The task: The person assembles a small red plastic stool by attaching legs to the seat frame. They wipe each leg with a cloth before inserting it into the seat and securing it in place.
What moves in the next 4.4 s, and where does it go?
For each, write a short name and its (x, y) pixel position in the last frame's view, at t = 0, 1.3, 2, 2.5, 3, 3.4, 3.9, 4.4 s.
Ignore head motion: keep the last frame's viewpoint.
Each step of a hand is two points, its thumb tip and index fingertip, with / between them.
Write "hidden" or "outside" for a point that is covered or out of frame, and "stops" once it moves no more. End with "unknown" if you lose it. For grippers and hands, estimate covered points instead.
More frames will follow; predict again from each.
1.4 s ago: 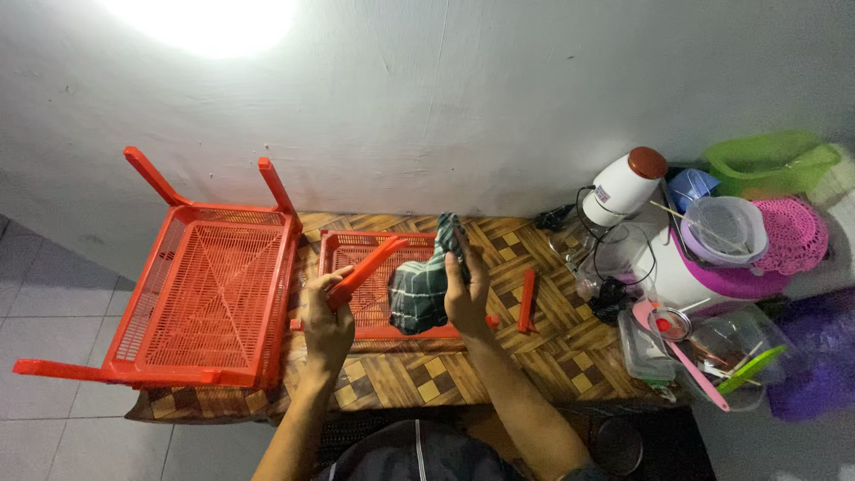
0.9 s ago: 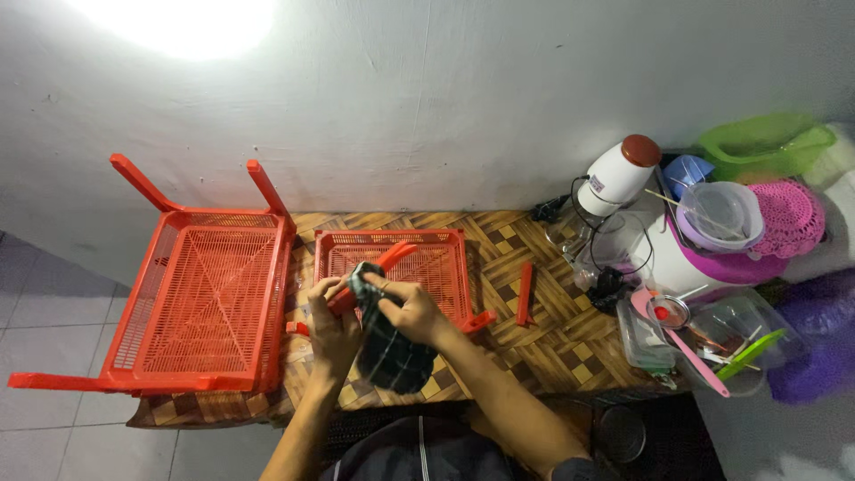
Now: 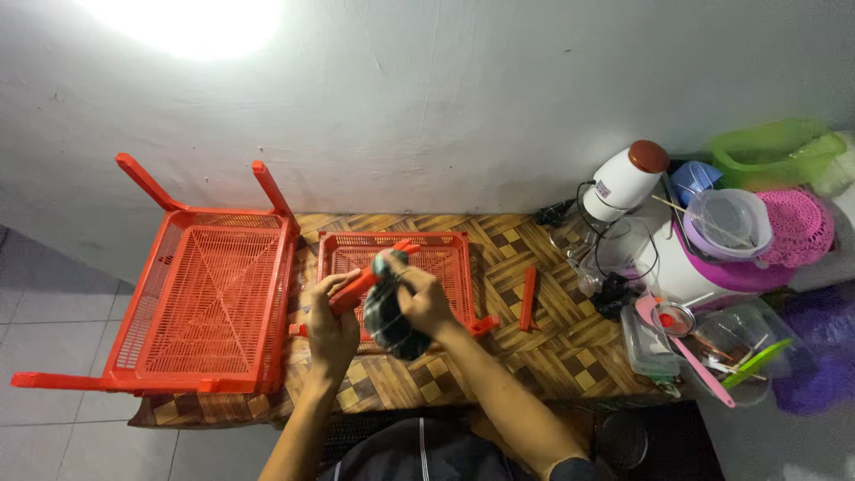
green checked cloth: (391, 314) (378, 346) (397, 323) (426, 274) (395, 317) (406, 297) (445, 279) (550, 318)
red plastic leg: (367, 278) (374, 267) (368, 271) (353, 266) (385, 263) (374, 267) (372, 275) (372, 283)
left hand: (347, 296)/(344, 274) (354, 290)/(344, 274) (348, 292)/(348, 288) (328, 292)/(331, 285) (368, 292)/(359, 280) (356, 293)/(351, 284) (348, 298)/(349, 291) (349, 298)/(347, 286)
right hand: (401, 280)/(386, 254) (375, 313)/(359, 289) (394, 282)/(378, 257) (454, 241)/(449, 222) (399, 286)/(387, 268) (416, 276)/(405, 256) (452, 239)/(442, 228) (575, 274)/(583, 264)

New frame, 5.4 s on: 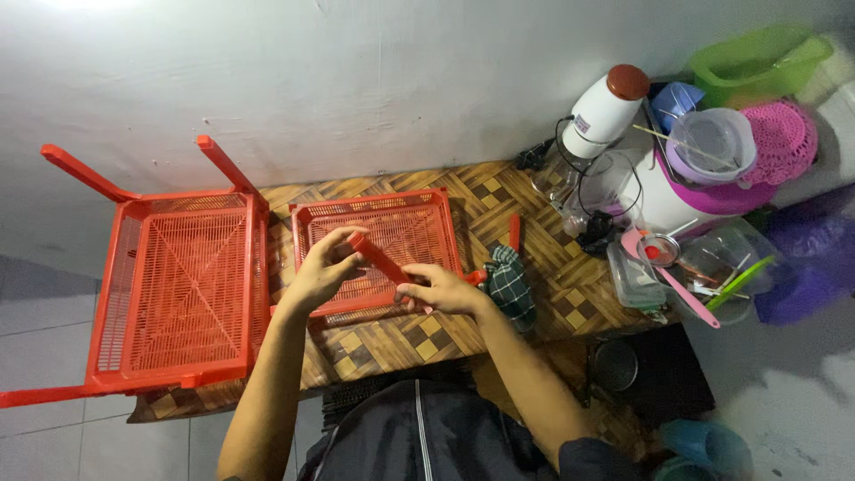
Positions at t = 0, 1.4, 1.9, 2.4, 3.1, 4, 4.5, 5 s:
red plastic leg: (386, 265) (498, 286) (478, 298) (410, 352) (332, 318) (416, 268) (446, 256) (423, 298)
small red plastic mesh tray: (378, 253) (373, 256) (382, 240) (394, 251) (373, 241) (367, 246) (384, 271) (384, 258)
left hand: (361, 253)/(366, 234) (296, 314)/(280, 304) (280, 250)/(277, 243) (311, 218)/(275, 192) (350, 330)/(348, 314) (300, 311)/(287, 310) (288, 300)/(283, 293) (282, 216)/(280, 206)
right hand: (399, 290)/(392, 284) (474, 287)/(481, 280) (456, 297)/(466, 295) (402, 346)/(411, 334) (327, 321)/(336, 308) (400, 280)/(414, 282) (437, 271)/(451, 274) (420, 312)/(420, 294)

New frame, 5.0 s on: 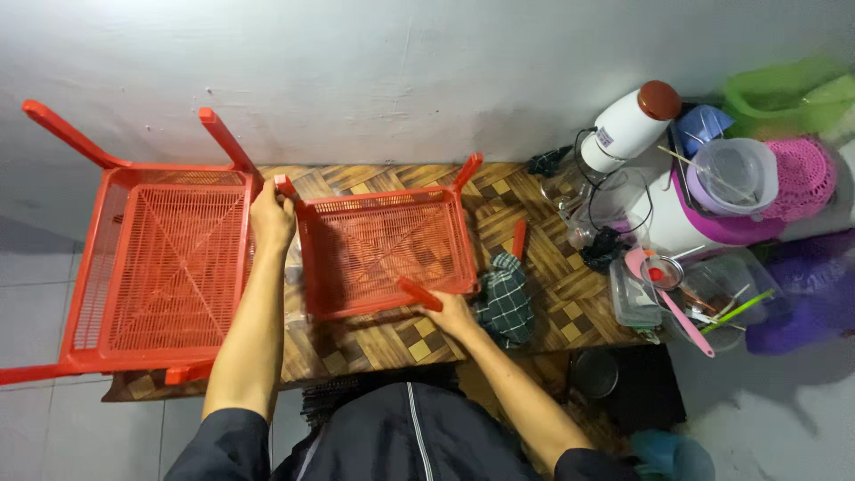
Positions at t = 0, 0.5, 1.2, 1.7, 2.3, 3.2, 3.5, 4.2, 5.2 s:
green checked cloth: (506, 301) (506, 301) (525, 296) (532, 294) stops
red plastic leg: (422, 295) (429, 288) (520, 276) (485, 268) (477, 288) (472, 288) (478, 288) (482, 291) (447, 306)
left hand: (286, 197)/(284, 186) (303, 207)/(279, 189) (338, 311)/(352, 294) (347, 310)/(355, 296) (344, 305)/(355, 296) (342, 305)/(355, 293) (349, 303)/(355, 293) (352, 302)/(356, 293) (428, 313)/(436, 289)
right hand: (418, 309)/(420, 290) (417, 304)/(427, 292) (500, 283)/(504, 285) (477, 273)/(479, 268) (464, 296)/(467, 287) (462, 292)/(465, 282) (479, 285)/(475, 272) (487, 301)/(480, 277) (447, 320)/(455, 309)

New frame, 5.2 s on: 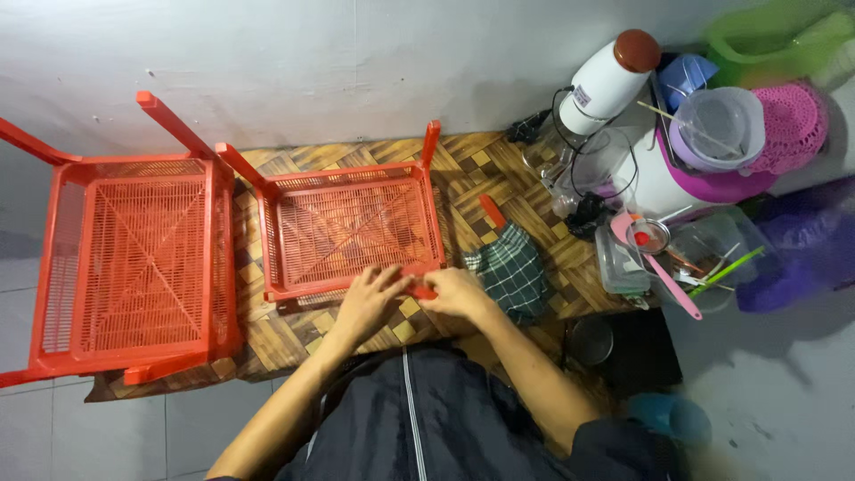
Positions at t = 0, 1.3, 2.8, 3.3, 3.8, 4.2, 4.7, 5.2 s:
red plastic leg: (422, 290) (439, 260) (447, 238) (446, 242) (438, 248) (430, 247) (420, 245) (419, 247)
left hand: (400, 299)/(406, 273) (439, 279)/(434, 262) (440, 249)/(439, 239) (445, 260)/(441, 240) (445, 262)/(443, 246) (440, 257)/(437, 241) (441, 260)/(440, 246) (439, 263)/(439, 250)
right hand: (422, 304)/(430, 292) (446, 263)/(434, 265) (456, 240)/(446, 245) (455, 237)/(441, 245) (444, 248)/(434, 252) (443, 255)/(439, 245) stops

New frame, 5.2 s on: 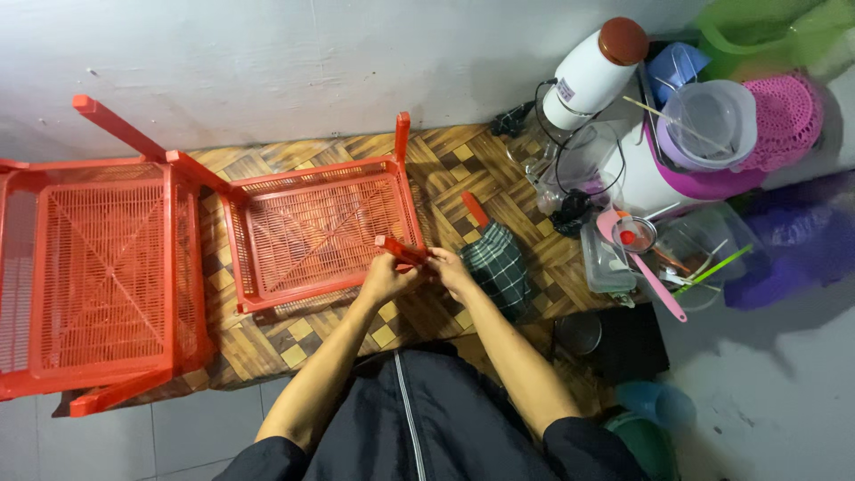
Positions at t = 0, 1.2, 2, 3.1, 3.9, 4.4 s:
red plastic leg: (399, 250) (269, 284) (281, 283) (298, 271) (311, 269) (303, 276)
small red plastic mesh tray: (325, 234) (365, 218) (362, 217) (354, 216) (352, 216) (334, 218)
left hand: (420, 268)/(419, 254) (282, 291)/(282, 279) (285, 295)/(287, 283) (288, 290)/(286, 267) (303, 292)/(295, 271) (285, 282)/(285, 265)
right hand: (427, 258)/(421, 251) (461, 256)/(462, 251) (370, 282)/(373, 269) (312, 288)/(307, 281) (306, 293)/(298, 282) (289, 286)/(278, 271)

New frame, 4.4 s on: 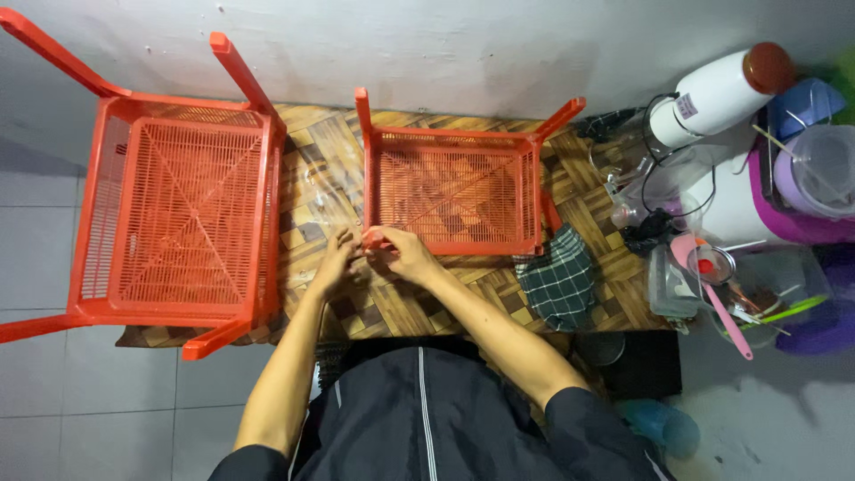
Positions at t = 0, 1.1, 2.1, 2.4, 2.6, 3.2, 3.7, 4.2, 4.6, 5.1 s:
red plastic leg: (373, 240) (363, 243) (320, 210) (316, 210) (310, 213) (333, 227) (342, 240) (348, 245) stops
left hand: (355, 243)/(355, 226) (361, 238)/(365, 246) (349, 230)/(354, 235) (343, 220)/(347, 230) (317, 206)/(324, 216) (350, 241)/(344, 234) (344, 246)/(348, 237) (353, 254)/(354, 243) (349, 251)/(350, 238) (355, 256)/(351, 244)
right hand: (374, 251)/(366, 233) (365, 261)/(361, 229) (346, 235)/(349, 210) (360, 240)/(362, 216) (379, 260)/(380, 237) (396, 256)/(394, 242) (383, 253)/(375, 243) (384, 256)/(377, 249) (382, 254)/(376, 242) (382, 239)/(362, 243)

